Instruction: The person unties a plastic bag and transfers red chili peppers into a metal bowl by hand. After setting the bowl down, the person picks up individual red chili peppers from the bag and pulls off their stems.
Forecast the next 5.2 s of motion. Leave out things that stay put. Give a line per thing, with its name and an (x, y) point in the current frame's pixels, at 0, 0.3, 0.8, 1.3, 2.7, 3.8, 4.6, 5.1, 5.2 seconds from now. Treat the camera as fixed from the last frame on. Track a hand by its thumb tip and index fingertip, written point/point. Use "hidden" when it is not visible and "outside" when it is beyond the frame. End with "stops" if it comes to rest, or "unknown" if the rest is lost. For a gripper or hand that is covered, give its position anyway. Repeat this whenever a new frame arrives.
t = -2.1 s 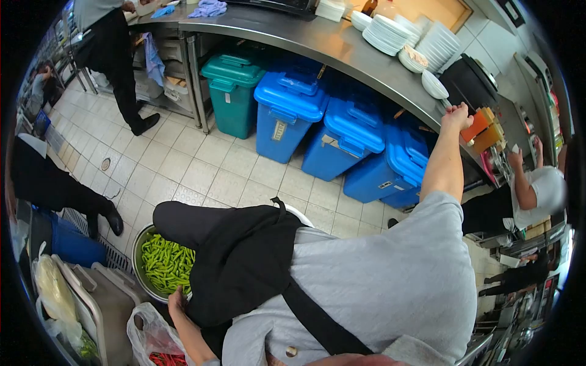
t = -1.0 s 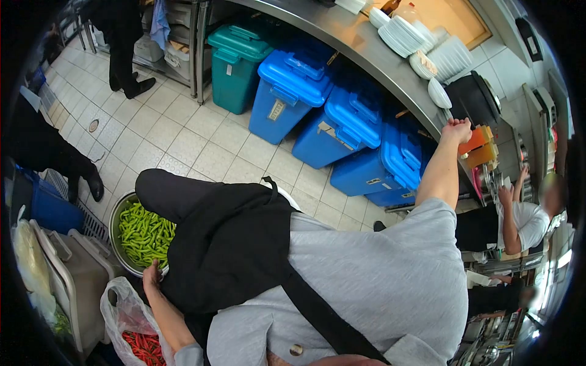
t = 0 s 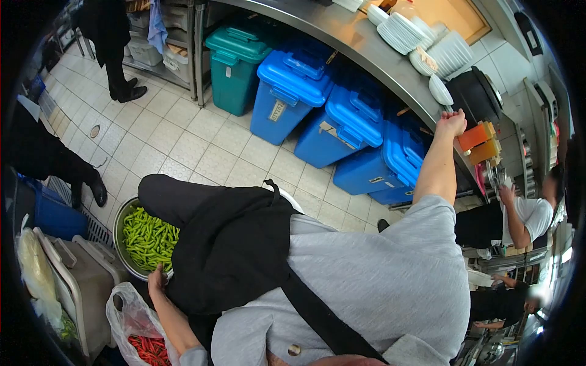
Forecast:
right hand: (460, 110)/(460, 115) (446, 101)/(451, 103) (397, 79)/(407, 75) (385, 86)/(400, 77) (384, 86)/(397, 77) (193, 200)/(184, 196) (195, 196)/(187, 188) stops

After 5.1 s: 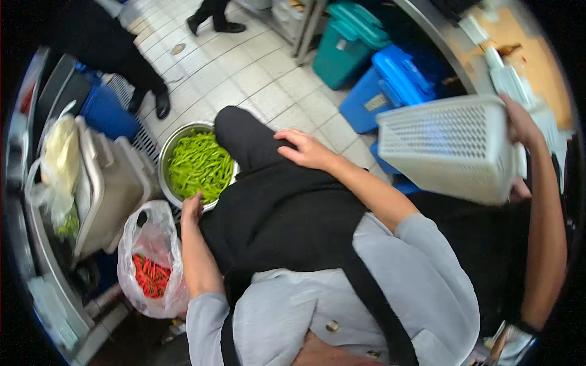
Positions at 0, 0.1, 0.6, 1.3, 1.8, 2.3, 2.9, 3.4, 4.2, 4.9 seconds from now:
small steel bowl: hidden hidden hidden hidden hidden hidden hidden (514, 208) (514, 208) (394, 123)
left hand: (200, 190)/(203, 197) (199, 190)/(202, 197) (197, 191)/(199, 198) (198, 191)/(199, 199) (198, 192)/(200, 199) (195, 192)/(198, 200) (198, 192)/(200, 198) (199, 192)/(200, 197) (404, 121)/(415, 85) (390, 139)/(398, 126)
right hand: (282, 151)/(278, 137) (283, 151)/(279, 138) (287, 153)/(283, 139) (286, 153)/(282, 138) (286, 152)/(283, 137) (288, 152)/(285, 137) (353, 139)/(348, 134) (366, 133)/(362, 128) (322, 123)/(318, 115) (245, 41)/(250, 37)

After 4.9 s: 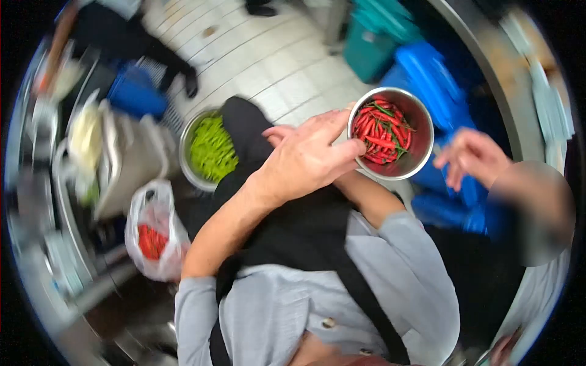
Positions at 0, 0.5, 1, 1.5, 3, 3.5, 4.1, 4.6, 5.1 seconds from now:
small steel bowl: (391, 134) (138, 222) (155, 233) (137, 257) (124, 240) (173, 210) (177, 209) (169, 196) (174, 195)
clear plastic bag of red chilies: (156, 231) (156, 231) (156, 231) (156, 231) (146, 258) (148, 240) stops
left hand: (350, 163)/(357, 148) (156, 242)/(148, 243) (165, 258)/(156, 260) (161, 272)/(166, 287) (142, 260)/(143, 252) (137, 253)/(132, 242) (136, 248)/(135, 237) (149, 260)/(141, 255) (156, 236)/(137, 238)
right hand: (247, 35)/(253, 30) (224, 146)/(220, 145) (152, 213)/(163, 220) (133, 221)/(141, 231) (139, 233)/(122, 210) (168, 220)/(156, 195) (169, 210)/(165, 195) (167, 165)/(165, 182) (167, 167)/(168, 181)

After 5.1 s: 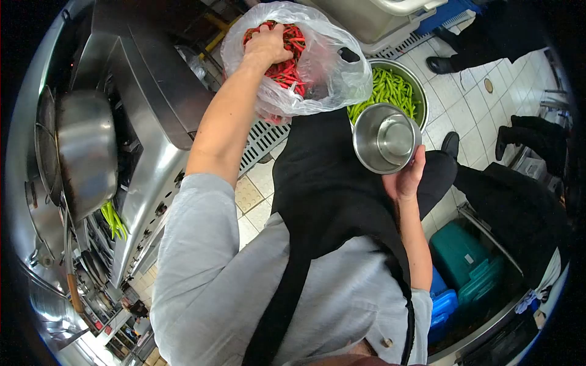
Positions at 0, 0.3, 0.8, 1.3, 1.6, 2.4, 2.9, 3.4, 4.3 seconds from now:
small steel bowl: (385, 138) (385, 136) (382, 137) (376, 130) (376, 125) (377, 123) (372, 125) stops
handful of red chilies: hidden hidden (268, 45) (260, 42) (256, 57) (363, 117) (373, 127) stops
left hand: (294, 60)/(281, 25) (289, 57)/(277, 31) (275, 52)/(271, 33) (272, 36)/(274, 26) (272, 49)/(277, 47) (367, 120)/(368, 104) (370, 130)/(369, 122) (400, 103)/(384, 103) (383, 139)/(384, 123)
right hand: (425, 146)/(399, 125) (424, 145)/(399, 124) (421, 144)/(396, 126) (415, 137)/(386, 120) (415, 129)/(384, 114) (407, 125)/(372, 115) (400, 124)/(365, 117) (404, 125)/(366, 116) (405, 126)/(370, 113)

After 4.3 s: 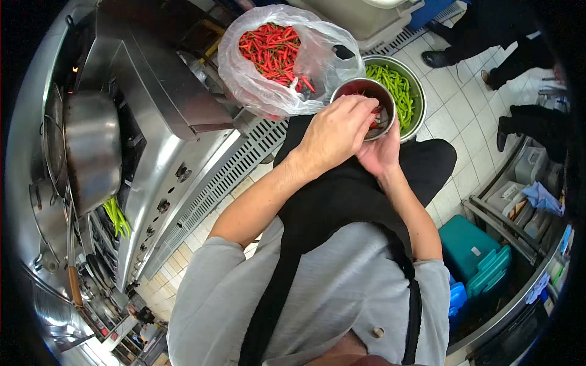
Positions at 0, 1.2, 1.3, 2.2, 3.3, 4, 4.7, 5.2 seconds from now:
small steel bowl: (364, 109) (370, 114) (371, 115) (366, 112) (369, 117) (376, 127) (380, 122) (384, 119)
handful of red chilies: hidden hidden (274, 54) (256, 43) (371, 116) (374, 124) hidden hidden
left hand: (373, 119)/(373, 105) (282, 62)/(266, 38) (287, 66)/(269, 40) (265, 43)/(264, 40) (380, 112)/(387, 102) (258, 39)/(259, 30) (285, 59)/(271, 39) (269, 49)/(266, 37)
right hand: (397, 110)/(362, 101) (405, 117)/(372, 109) (406, 118)/(373, 109) (402, 115)/(369, 108) (399, 115)/(363, 107) (409, 121)/(378, 105) (413, 121)/(378, 108) (415, 122)/(381, 108)

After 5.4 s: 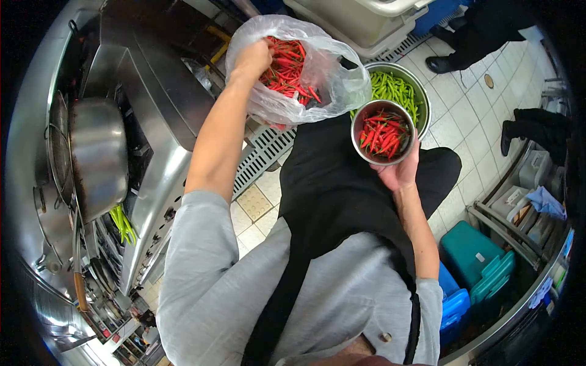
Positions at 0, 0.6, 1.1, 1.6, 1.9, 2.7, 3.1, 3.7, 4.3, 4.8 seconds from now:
small steel bowl: (383, 132) (381, 127) (375, 128) (380, 129) (385, 131) (417, 151) (454, 201) (460, 246) (461, 365) outside
handful of red chilies: (265, 55) (263, 48) (379, 123) (381, 135) (383, 135) hidden hidden hidden hidden hidden
left hand: (273, 53)/(270, 44) (277, 38)/(264, 40) (378, 119)/(376, 114) (376, 114)/(396, 115) (331, 98)/(342, 71) (395, 180)/(400, 165) (430, 206)/(436, 197) (437, 249)/(448, 239) (370, 149)/(373, 136) (374, 153)/(375, 142)
right hand: (417, 131)/(384, 119) (415, 130)/(381, 119) (407, 126)/(372, 119) (409, 128)/(373, 119) (418, 132)/(383, 117) (434, 180)/(434, 162) (427, 240)/(439, 231) (434, 263)/(445, 260) (451, 361)/(454, 365) outside

